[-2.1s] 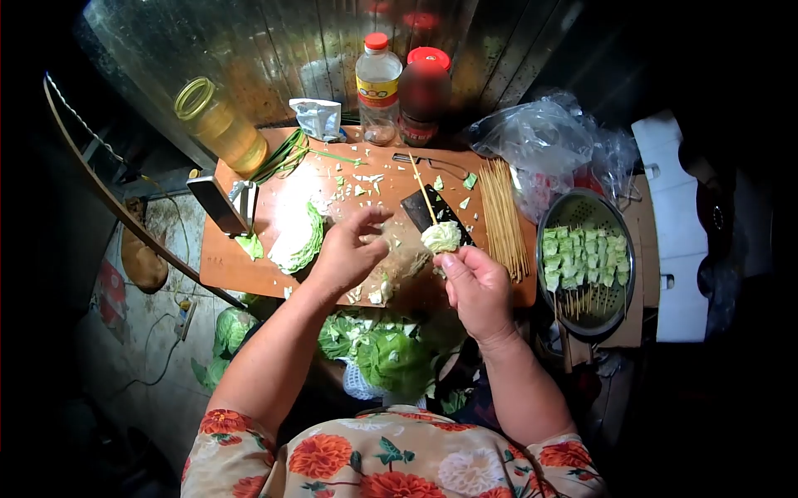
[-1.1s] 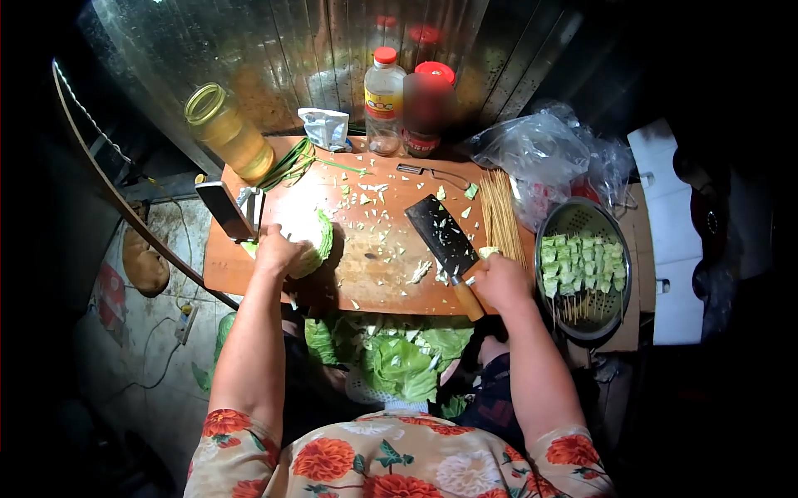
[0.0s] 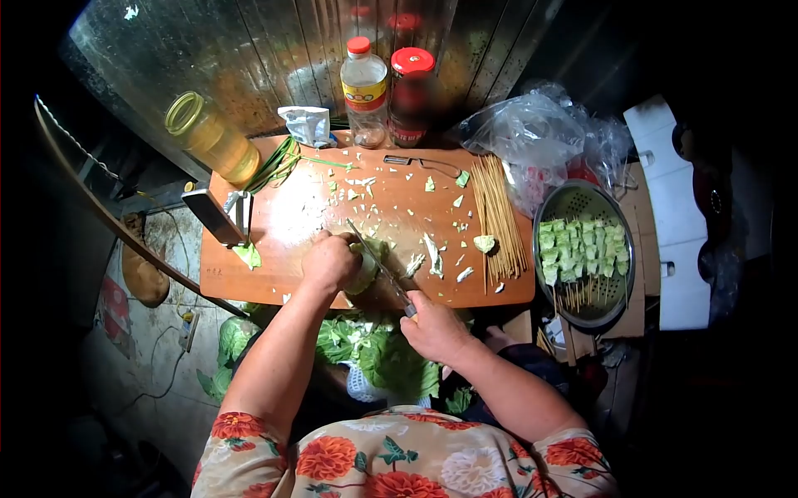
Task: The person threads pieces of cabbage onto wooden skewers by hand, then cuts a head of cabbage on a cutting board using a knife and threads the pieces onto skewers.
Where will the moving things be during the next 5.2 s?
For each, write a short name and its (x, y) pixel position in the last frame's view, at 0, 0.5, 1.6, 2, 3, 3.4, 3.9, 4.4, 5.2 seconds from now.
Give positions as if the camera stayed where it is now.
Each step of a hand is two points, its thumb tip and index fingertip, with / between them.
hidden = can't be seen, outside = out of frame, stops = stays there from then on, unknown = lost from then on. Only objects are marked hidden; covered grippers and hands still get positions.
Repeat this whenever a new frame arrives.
cleaver with wooden handle: (380, 264) (377, 258) (361, 268) (361, 266) (384, 246) (380, 266) (375, 258) (370, 272) (367, 265)
cabbage wedge: (359, 265) (359, 262) (350, 269) (351, 268) (286, 249) stops
left hand: (355, 254)/(356, 240) (353, 254)/(355, 240) (339, 261)/(327, 246) (340, 262)/(329, 248) (357, 259)/(362, 251) (367, 267)/(362, 255) (369, 267)/(363, 260) (357, 265)/(347, 264) (361, 276)/(347, 272)
right hand: (407, 318)/(412, 299) (405, 305)/(412, 295) (398, 328)/(403, 309) (405, 321)/(408, 311) (398, 309)/(409, 298) (408, 327)/(416, 307) (408, 308)/(415, 301) (406, 325)/(412, 317) (399, 319)/(404, 303)

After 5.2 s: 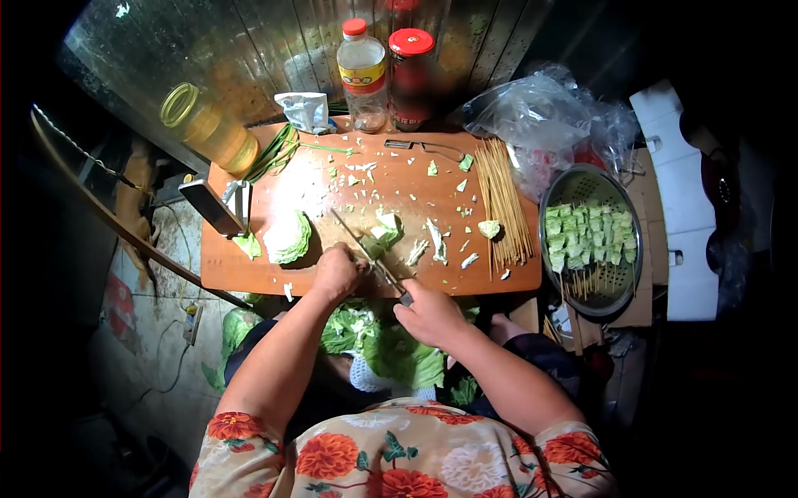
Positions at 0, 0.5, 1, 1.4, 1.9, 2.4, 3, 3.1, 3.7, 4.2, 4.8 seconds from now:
wooden skewer with cabbage: (489, 225) (489, 225) (487, 224) (392, 259) (387, 260) (402, 247) (408, 240) (407, 240) (395, 247) (377, 262) (387, 261)
cleaver with wooden handle: (367, 251) (429, 222) stops
small cabbage chunk: hidden (370, 231) (368, 220) (344, 200) (335, 195) (396, 239) (405, 231) (403, 232) (391, 242) (373, 258) (384, 256)
small cabbage chunk: (369, 247) (369, 247) (369, 247) (369, 247) (369, 247) (369, 247) (369, 247) (369, 247) (371, 248) (334, 204) (360, 219)
left hand: (363, 263)/(348, 260) (376, 238)/(371, 225) (372, 225)/(366, 211) (342, 208)/(336, 195) (334, 204)/(327, 188) (387, 246)/(394, 232) (360, 218)/(365, 207) (355, 229)/(356, 223) (368, 257)/(359, 250) (332, 211)/(328, 200) (352, 226)/(355, 209)
right hand: (402, 308)/(407, 291) (437, 286)/(449, 253) (490, 244)/(495, 248) (420, 294)/(420, 283) (415, 299)/(414, 289) (421, 286)/(417, 283) (425, 274)/(424, 273) (423, 276)/(422, 276) (413, 283)/(414, 280) (403, 297)/(404, 293) (409, 296)/(410, 294)

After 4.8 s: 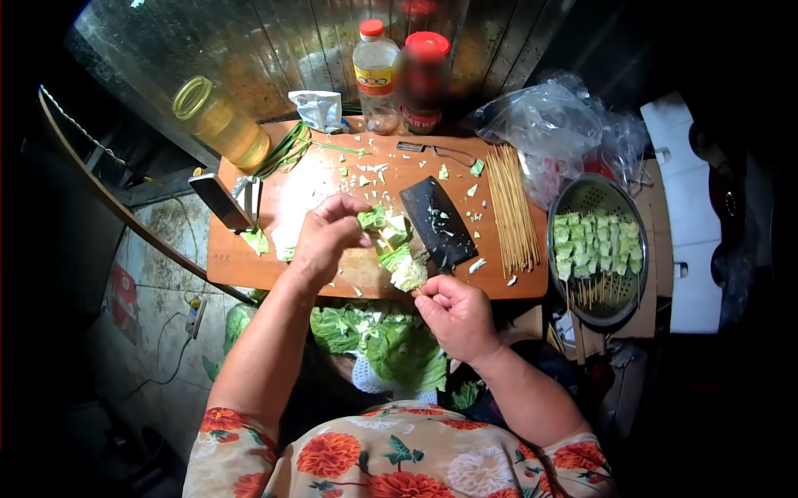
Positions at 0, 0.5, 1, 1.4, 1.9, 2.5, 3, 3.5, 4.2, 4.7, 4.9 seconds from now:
wooden skewer with cabbage: (398, 263) (414, 247) (432, 241) (425, 248) (399, 254) (405, 256) (411, 255) (430, 231) (440, 230) (409, 245) (402, 245)
small cabbage chunk: (394, 258) (410, 240) (430, 233) (421, 241) (395, 250) (401, 252) (409, 251) (430, 231) (440, 230) (409, 246) (403, 246)
small cabbage chunk: (372, 219) (402, 227) (426, 219) (416, 228) (387, 238) (395, 240) (405, 237) (424, 218) (437, 216) (403, 234) (395, 233)
small cabbage chunk: (391, 235) (392, 233) (393, 232) (383, 227) (356, 189) (368, 191) (399, 218) (415, 203) (425, 200) (392, 218) (385, 219)
small cabbage chunk: (398, 224) (398, 224) (398, 224) (398, 224) (398, 224) (398, 224) (398, 224) (398, 224) (402, 223) (379, 189) (372, 188)
left hand: (363, 227)/(367, 210) (373, 222)/(385, 208) (393, 240)/(383, 236) (385, 224)/(375, 214) (352, 197)/(350, 184) (369, 204)/(360, 190) (386, 218)/(386, 214) (376, 192)/(379, 190) (404, 231)/(396, 225) (366, 193)/(362, 185) (361, 194)/(360, 184)
right hand: (417, 299)/(418, 297) (430, 282)/(429, 283) (451, 278)/(448, 280) (444, 286)/(441, 286) (421, 296)/(420, 292) (426, 297)/(424, 294) (428, 297)/(429, 295) (445, 279)/(444, 279) (456, 280)/(456, 279) (436, 289)/(433, 287) (429, 291)/(428, 288)

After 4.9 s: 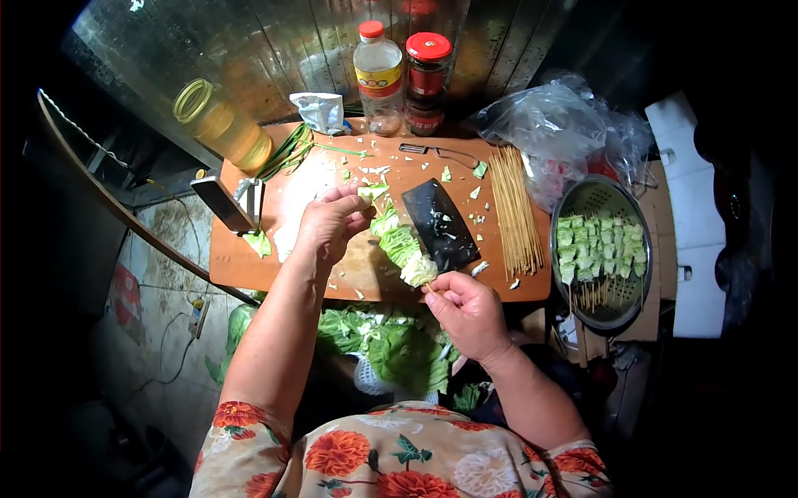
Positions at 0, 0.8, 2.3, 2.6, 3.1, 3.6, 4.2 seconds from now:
wooden skewer with cabbage: (403, 249) (415, 254) (401, 231) (378, 222) (350, 233) (360, 232) (355, 225)
cleaver with wooden handle: (440, 227) (440, 227) (440, 227) (440, 225) (430, 216) (339, 239) (357, 244)
small cabbage chunk: (385, 223) (404, 231) hidden hidden hidden hidden hidden
small cabbage chunk: (373, 192) (402, 216) hidden hidden hidden hidden hidden
left hand: (362, 197)/(361, 187) (384, 205)/(392, 206) (390, 212)/(388, 193) (360, 211)/(350, 203) (342, 226)/(332, 191) (340, 217)/(345, 219) (331, 213)/(322, 194)
right hand: (429, 296)/(429, 292) (440, 300)/(439, 297) (423, 290)/(429, 278) (445, 282)/(457, 263) (441, 291)/(457, 258) (389, 321)/(396, 275) (402, 319)/(409, 278)

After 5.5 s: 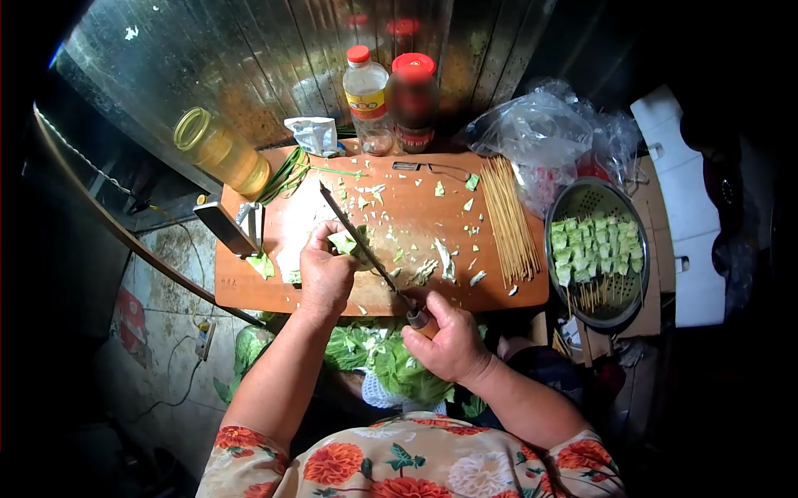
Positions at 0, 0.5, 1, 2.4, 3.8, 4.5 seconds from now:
wooden skewer with cabbage: (358, 251) (353, 249) (357, 238) (345, 241) (334, 239) (337, 241)
cleaver with wooden handle: (362, 244) (389, 261) (382, 244) (369, 250) (396, 251) (429, 266)
left hand: (360, 259)/(351, 230) (345, 252)/(333, 219) (364, 254)/(347, 217) (355, 246)/(339, 223) (337, 235)/(320, 220) (337, 226)/(326, 214)
right hand: (408, 328)/(416, 306) (423, 332)/(429, 307) (412, 327)/(419, 300) (408, 332)/(415, 301) (417, 323)/(430, 294) (463, 317)/(470, 291)

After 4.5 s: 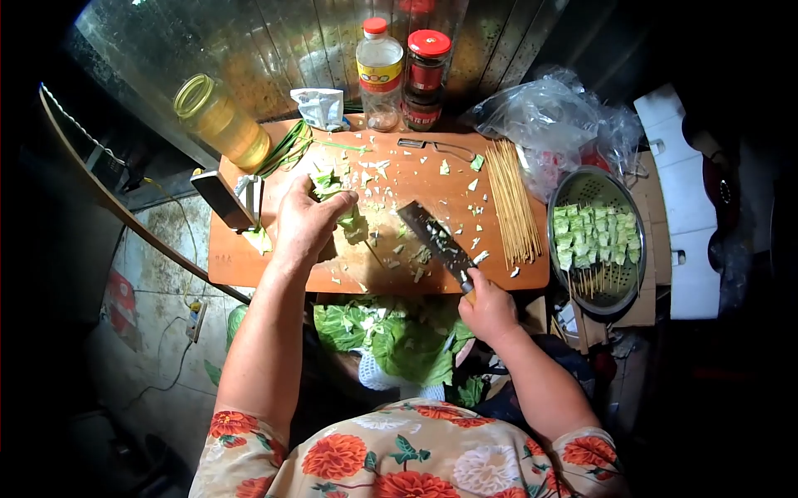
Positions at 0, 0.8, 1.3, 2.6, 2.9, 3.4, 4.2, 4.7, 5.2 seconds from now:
wooden skewer with cabbage: (344, 212) (368, 217) (406, 227) (386, 231) (389, 232) (429, 214) (472, 215) stops
cleaver with wooden handle: (436, 242) (443, 238) (441, 231) (441, 231) (441, 231) (441, 231) (436, 240) (373, 238) (363, 243)
cabbage wedge: (296, 225) (296, 225) (296, 225) (296, 225) (296, 225) (296, 225) (323, 236) (350, 239) (352, 238)
left hand: (345, 196)/(333, 184) (352, 190)/(356, 187) (399, 206)/(400, 198) (349, 174)/(368, 177) (365, 183)/(379, 184) (338, 174)/(330, 168) (318, 233)/(310, 224) (344, 235)/(331, 229) (345, 235)/(332, 230)
right hand: (467, 296)/(474, 270) (477, 289)/(481, 259) (426, 288)/(426, 284) (410, 288)/(404, 295) (412, 286)/(399, 300) (448, 260)/(444, 268) (464, 295)/(474, 276) (412, 308)/(414, 277) (403, 309)/(403, 287)

